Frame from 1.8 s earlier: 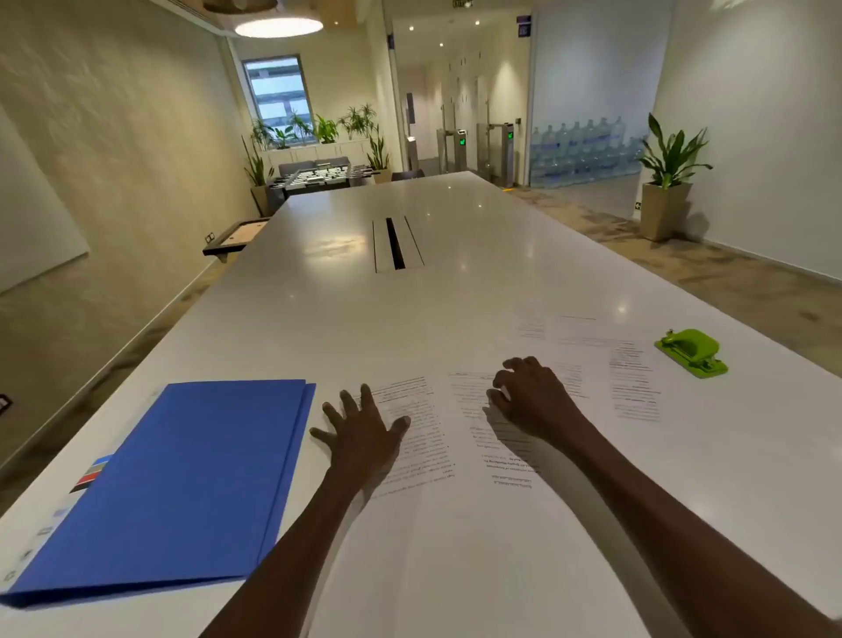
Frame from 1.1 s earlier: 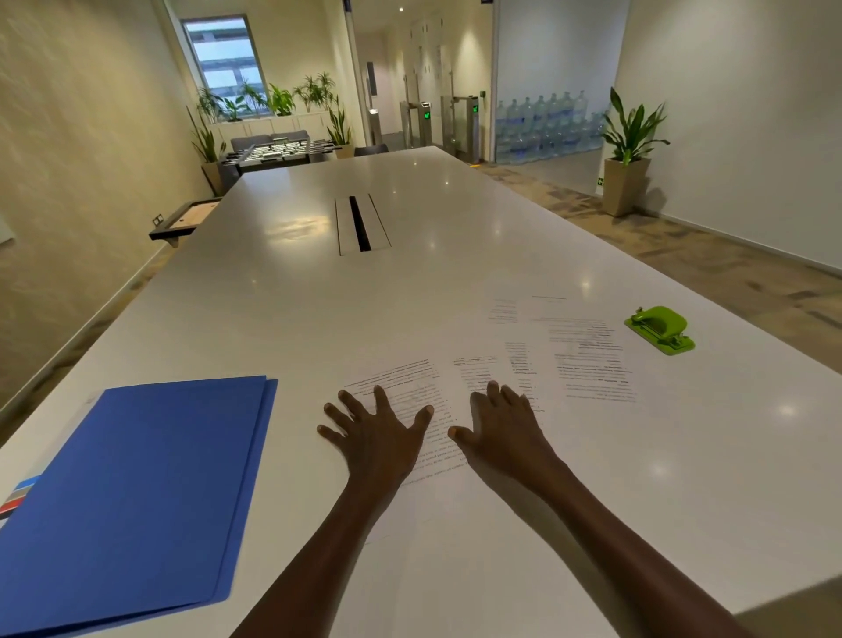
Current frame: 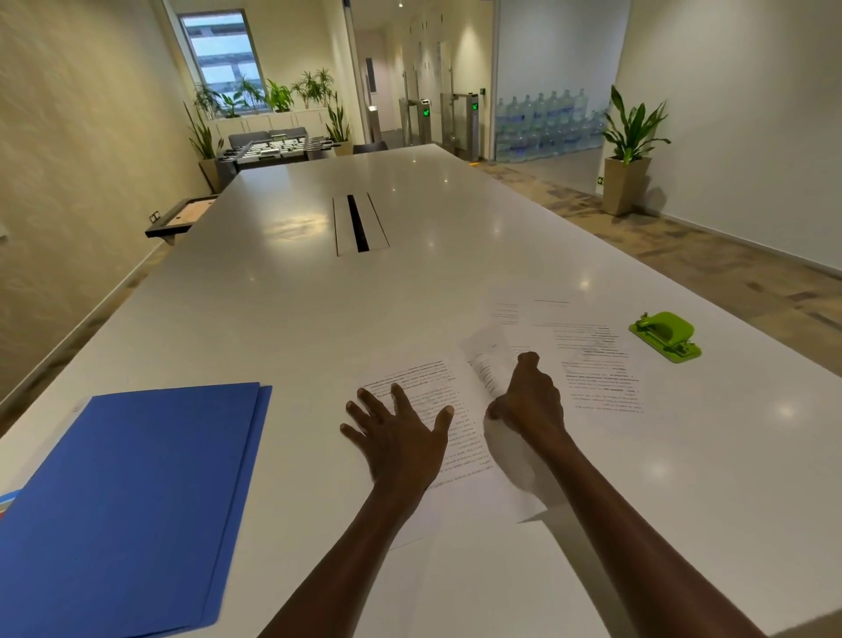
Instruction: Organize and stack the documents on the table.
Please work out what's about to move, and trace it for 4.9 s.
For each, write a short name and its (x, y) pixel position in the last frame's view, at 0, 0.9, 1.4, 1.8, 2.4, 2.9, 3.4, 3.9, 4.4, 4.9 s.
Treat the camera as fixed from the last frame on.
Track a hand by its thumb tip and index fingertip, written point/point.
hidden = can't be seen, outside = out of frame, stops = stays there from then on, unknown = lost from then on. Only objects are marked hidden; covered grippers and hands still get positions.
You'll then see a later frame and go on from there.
stack of printed papers: (447, 428) (407, 264) (409, 323) (395, 325) (364, 322) (380, 326) (388, 338) (408, 337) (432, 303) (405, 310)
printed paper sheet: (592, 368) (592, 368) (592, 368) (592, 368) (588, 354) (575, 346) (584, 320) (521, 187) (446, 282) hidden
left hand: (444, 406)/(389, 385) (369, 293)/(347, 285) (390, 336)/(362, 320) (371, 350)/(356, 339) (349, 350)/(328, 338) (366, 351)/(344, 336) (364, 349)/(349, 331) (381, 344)/(368, 324) (397, 327)/(404, 317) (384, 338)/(366, 323)
right hand: (488, 417)/(525, 363) (481, 310)/(492, 278) (453, 346)/(461, 318) (461, 369)/(472, 336) (548, 390)/(624, 377) (555, 400)/(609, 361) (591, 326)/(621, 319) (569, 217)/(587, 202) (507, 308)/(519, 298) (455, 344)/(463, 323)

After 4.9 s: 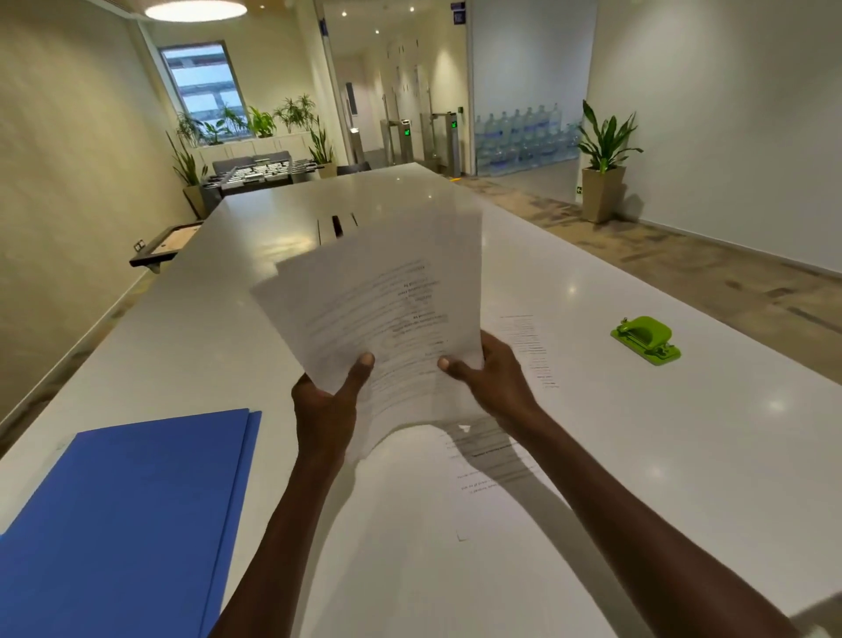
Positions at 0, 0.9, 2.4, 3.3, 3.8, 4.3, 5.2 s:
stack of printed papers: (388, 329) (358, 322) (364, 319) (412, 337) (415, 324) (423, 296) (431, 326)
pair of printed paper sheets: (500, 441) (496, 415) (535, 392) (445, 295) (430, 285) (439, 248) hidden
left hand: (369, 358)/(350, 344) (347, 361)/(329, 352) (354, 359)/(335, 347) (371, 362)/(370, 347) (353, 306)/(371, 304) (383, 303)/(365, 288) (408, 318)/(390, 308)
right hand: (440, 359)/(447, 338) (497, 398)/(550, 376) (570, 384)/(598, 356) (488, 292)/(495, 281) (473, 304)/(484, 290) (488, 263)/(513, 223) (465, 308)/(471, 283)

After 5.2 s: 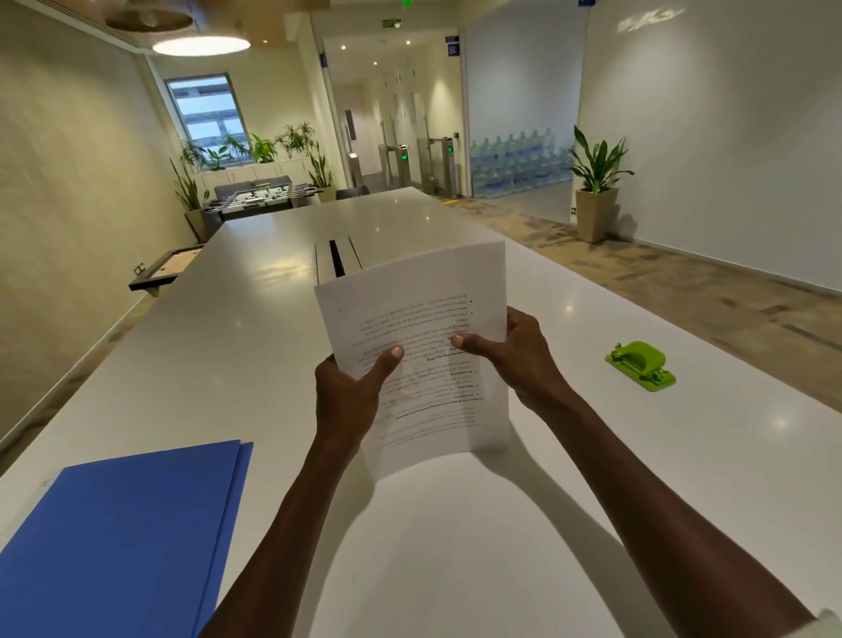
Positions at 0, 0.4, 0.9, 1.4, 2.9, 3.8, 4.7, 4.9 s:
stack of printed papers: (421, 358) (416, 356) (415, 355) (430, 339) (429, 384) (436, 312) (456, 324) (458, 340)
left hand: (398, 350)/(380, 340) (406, 370)/(384, 357) (412, 399)/(388, 384) (382, 360)/(372, 337) (384, 421)/(358, 408) (372, 298)/(287, 255) (400, 342)/(395, 319) (409, 308)/(413, 300)
right hand: (454, 339)/(461, 314) (455, 355)/(464, 323) (452, 397)/(459, 369) (474, 302)/(505, 207) (501, 405)/(505, 384) (485, 309)/(483, 286) (502, 303)/(559, 214) (495, 290)/(475, 230)

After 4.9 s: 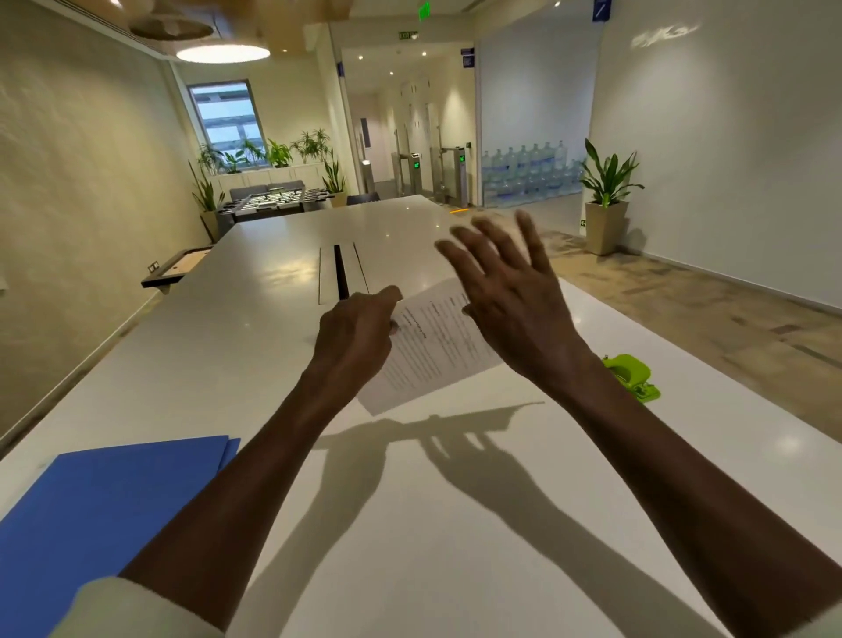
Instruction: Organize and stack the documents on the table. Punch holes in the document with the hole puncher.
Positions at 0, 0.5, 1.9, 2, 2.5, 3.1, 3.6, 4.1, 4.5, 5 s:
stack of printed papers: (434, 345) (456, 321) (498, 368) (505, 374) (564, 412) (577, 419) (586, 419) (587, 417) (602, 421) (593, 416)
left hand: (389, 313)/(394, 305) (417, 308)/(318, 263) (445, 369)/(455, 364) (453, 380)/(461, 373) (500, 415)/(505, 409) (515, 418)/(522, 413) (524, 416)/(532, 408) (528, 414)/(538, 407) (542, 409)/(550, 407) (533, 410)/(546, 404)
right hand: (470, 298)/(451, 239) (503, 324)/(509, 316) (544, 393)/(547, 384) (552, 397)/(559, 392) (630, 360)/(633, 356) stops

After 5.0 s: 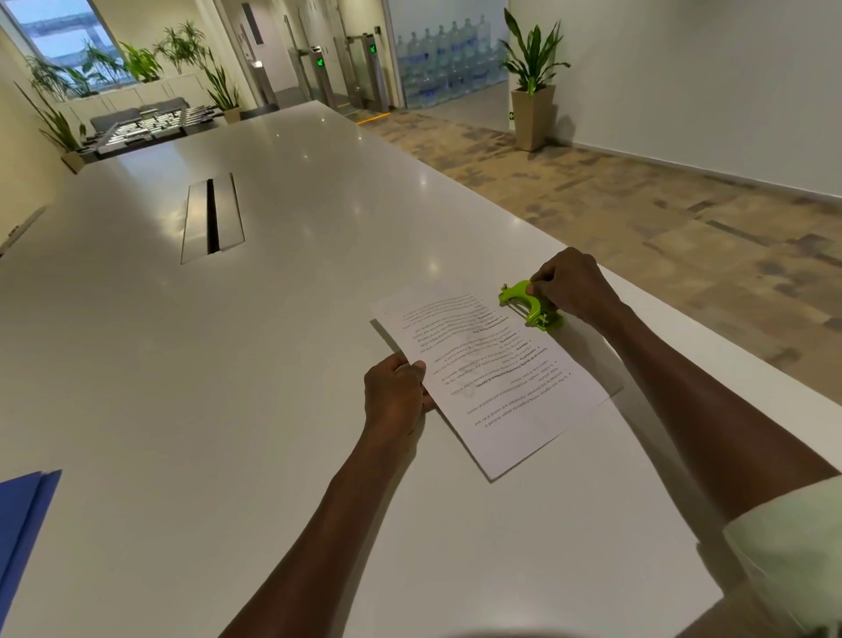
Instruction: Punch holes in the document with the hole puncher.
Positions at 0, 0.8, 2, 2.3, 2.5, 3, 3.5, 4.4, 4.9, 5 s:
stack of printed papers: (487, 366) (487, 362) (481, 350) (483, 354) (484, 360) (430, 370) (340, 335) (279, 289) (270, 283) (252, 273)
left hand: (419, 370)/(433, 360) (423, 381)/(431, 380) (423, 364)/(419, 347) (424, 368)/(422, 352) (423, 367)/(426, 352) (382, 381)/(377, 366) (282, 354)/(271, 337) (212, 284)/(216, 273) (247, 220)/(222, 139) (164, 218)/(16, 116)
right hand: (526, 290)/(534, 285) (528, 292)/(534, 288) (529, 297)/(559, 288) (533, 298)/(555, 293) (538, 297)/(534, 292) (533, 295)/(534, 291) (410, 311)/(411, 285) (343, 248)/(372, 105) (338, 233)/(339, 232) (344, 235)/(351, 226)

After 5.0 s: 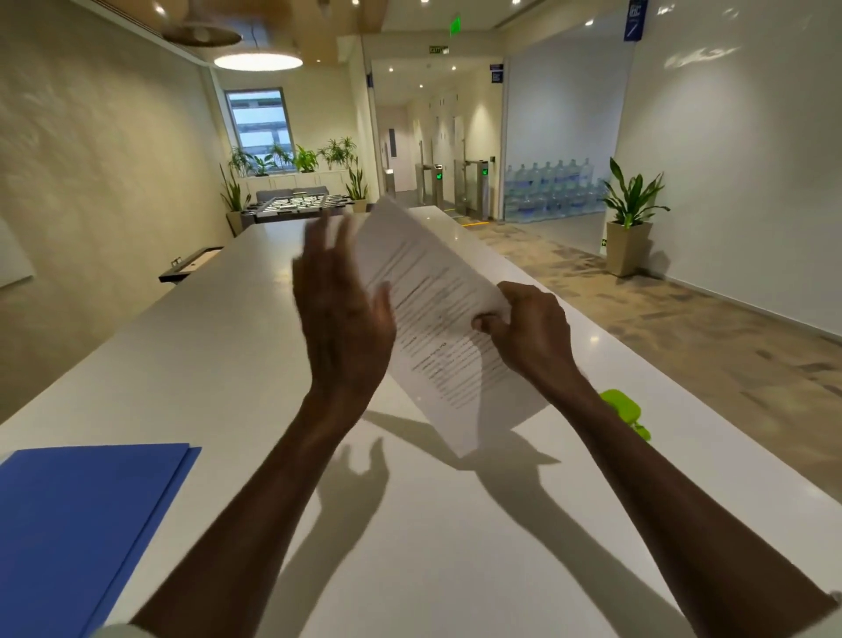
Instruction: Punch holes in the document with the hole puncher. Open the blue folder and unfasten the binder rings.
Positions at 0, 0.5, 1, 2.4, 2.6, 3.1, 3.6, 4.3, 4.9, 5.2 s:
stack of printed papers: (441, 329) (416, 348) (390, 443) (382, 481) stops
blue ring binder: (76, 529) (76, 529) (76, 529) outside outside outside outside outside outside outside
left hand: (382, 283)/(341, 218) (357, 382)/(352, 377) (330, 467)/(336, 469) outside outside/(10, 631) outside outside outside outside outside
right hand: (482, 317)/(489, 312) (456, 385)/(464, 368) (427, 474)/(439, 448) (139, 573)/(122, 565) (188, 555)/(151, 535) (187, 539)/(158, 526) (176, 524)/(167, 518) (88, 526)/(96, 530) outside outside

